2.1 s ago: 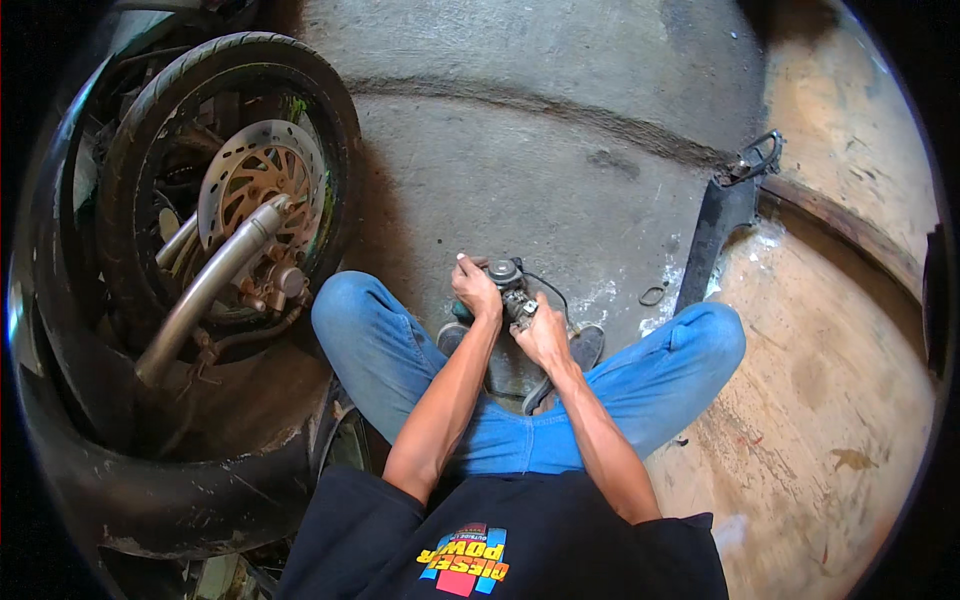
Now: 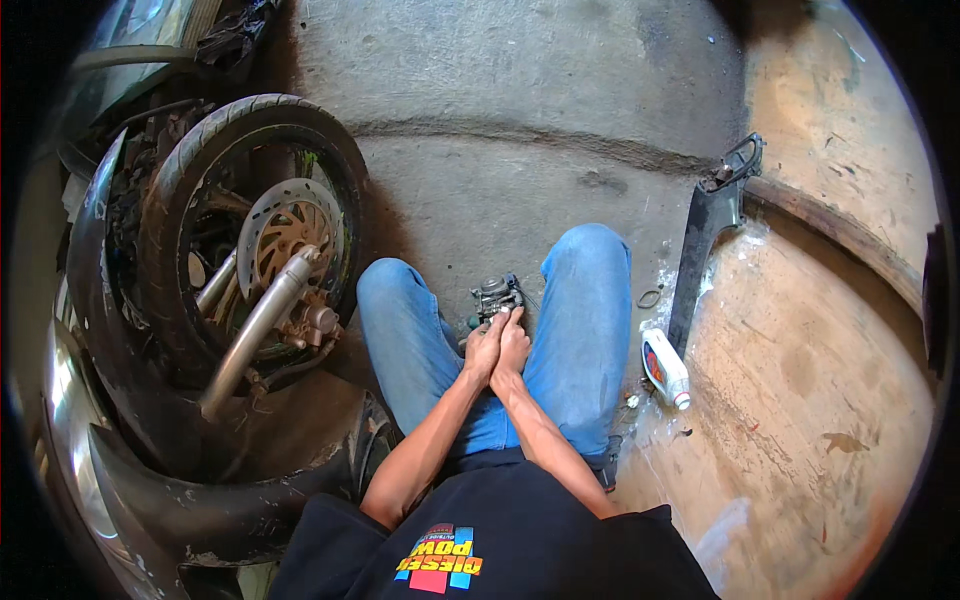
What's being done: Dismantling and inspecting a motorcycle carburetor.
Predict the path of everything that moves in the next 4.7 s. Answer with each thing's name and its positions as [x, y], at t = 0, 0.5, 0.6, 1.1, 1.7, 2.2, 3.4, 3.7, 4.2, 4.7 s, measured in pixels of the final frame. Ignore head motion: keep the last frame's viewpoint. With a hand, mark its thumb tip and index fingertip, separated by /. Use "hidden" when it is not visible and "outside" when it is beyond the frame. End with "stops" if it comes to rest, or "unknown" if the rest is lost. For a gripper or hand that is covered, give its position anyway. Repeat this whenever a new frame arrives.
metal carburetor assembly: [498, 300] [496, 299] [493, 299] [494, 300] [488, 303] [498, 294] [556, 420] [565, 412] [559, 399] [561, 396]
left hand: [501, 312]/[509, 327] [499, 311]/[509, 326] [496, 309]/[509, 324] [497, 308]/[506, 331] [492, 308]/[498, 331] [506, 296]/[517, 309] [510, 386]/[549, 365] [529, 379]/[561, 373] [528, 361]/[570, 352] [510, 373]/[565, 351]
right hand: [503, 322]/[520, 310] [503, 326]/[513, 319] [502, 322]/[511, 317] [499, 324]/[507, 321] [497, 314]/[504, 318] [509, 306]/[512, 311] [579, 454]/[557, 442] [590, 435]/[572, 438] [565, 438]/[562, 403] [553, 425]/[559, 396]

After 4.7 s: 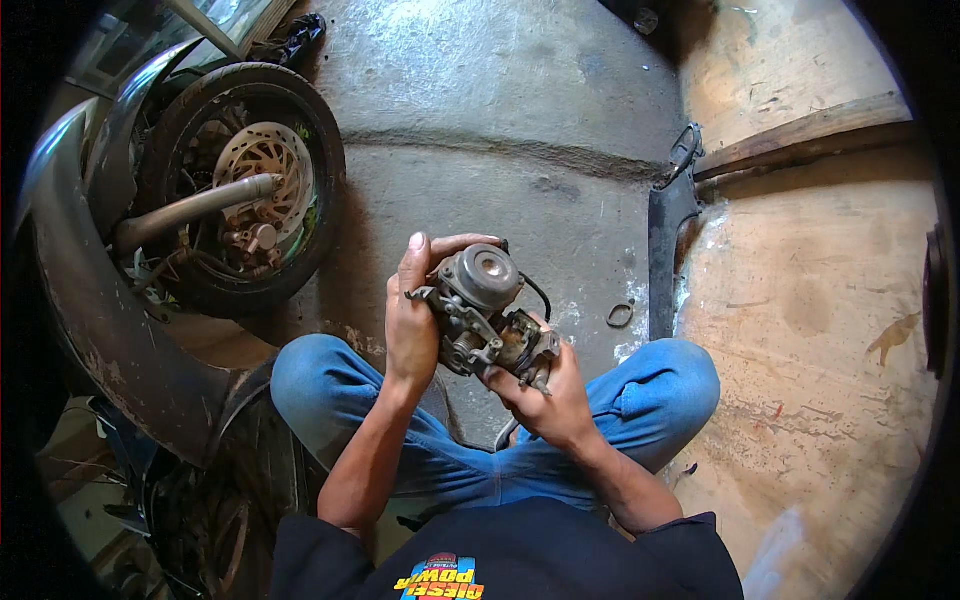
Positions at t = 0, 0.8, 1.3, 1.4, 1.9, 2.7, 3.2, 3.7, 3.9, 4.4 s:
metal carburetor assembly: [489, 315] [474, 307] [457, 325] [452, 335] [448, 339] [423, 295] [410, 295] [424, 273] [431, 245] [429, 268]
left hand: [414, 235]/[487, 243] [406, 233]/[474, 236] [374, 255]/[451, 246] [354, 279]/[448, 250] [310, 287]/[391, 214] [336, 281]/[413, 215] [320, 289]/[387, 207] [369, 295]/[346, 204] [362, 263]/[360, 186] [364, 321]/[315, 197]
right hand: [483, 372]/[495, 343] [477, 361]/[475, 351] [459, 381]/[481, 340] [458, 399]/[480, 344] [469, 404]/[507, 340] [500, 419]/[492, 398] [495, 386]/[487, 348] [439, 407]/[463, 316] [448, 375]/[465, 306] [467, 377]/[484, 303]

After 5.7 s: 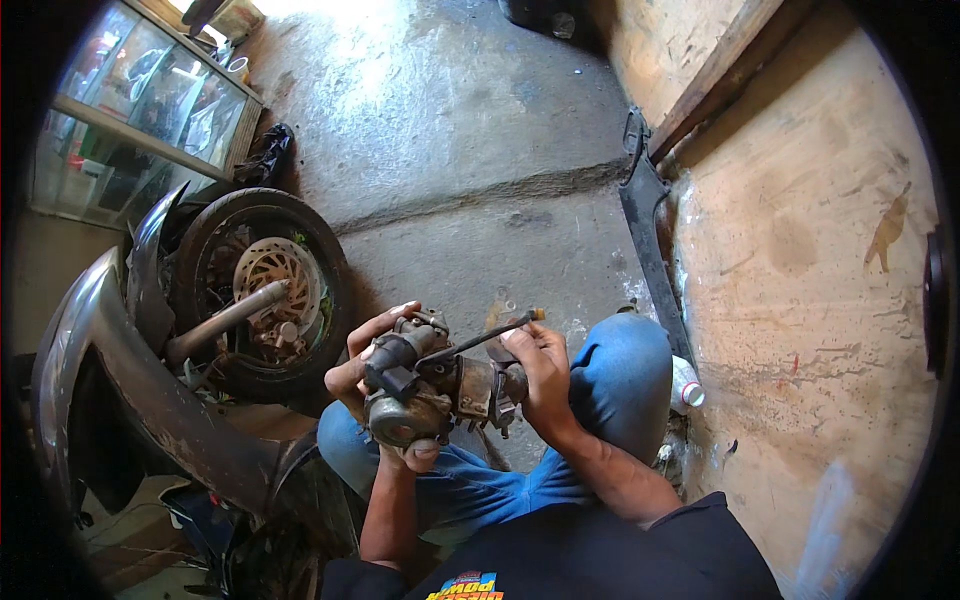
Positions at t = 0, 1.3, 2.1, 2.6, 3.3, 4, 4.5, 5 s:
metal carburetor assembly: [430, 385] [432, 362] [401, 342] [351, 357] [342, 377] [297, 445] [273, 597] outside
left hand: [441, 461]/[367, 350] [377, 402]/[371, 295] [312, 356]/[339, 290] [275, 373]/[301, 307] [264, 396]/[288, 322] [246, 486]/[252, 382] outside/[217, 570] unknown
right hand: [511, 328]/[493, 345] [511, 319]/[503, 341] [507, 329]/[475, 331] [520, 338]/[499, 325] [520, 355]/[502, 341] [475, 386]/[454, 371] [313, 438]/[306, 430] [254, 487]/[256, 493]

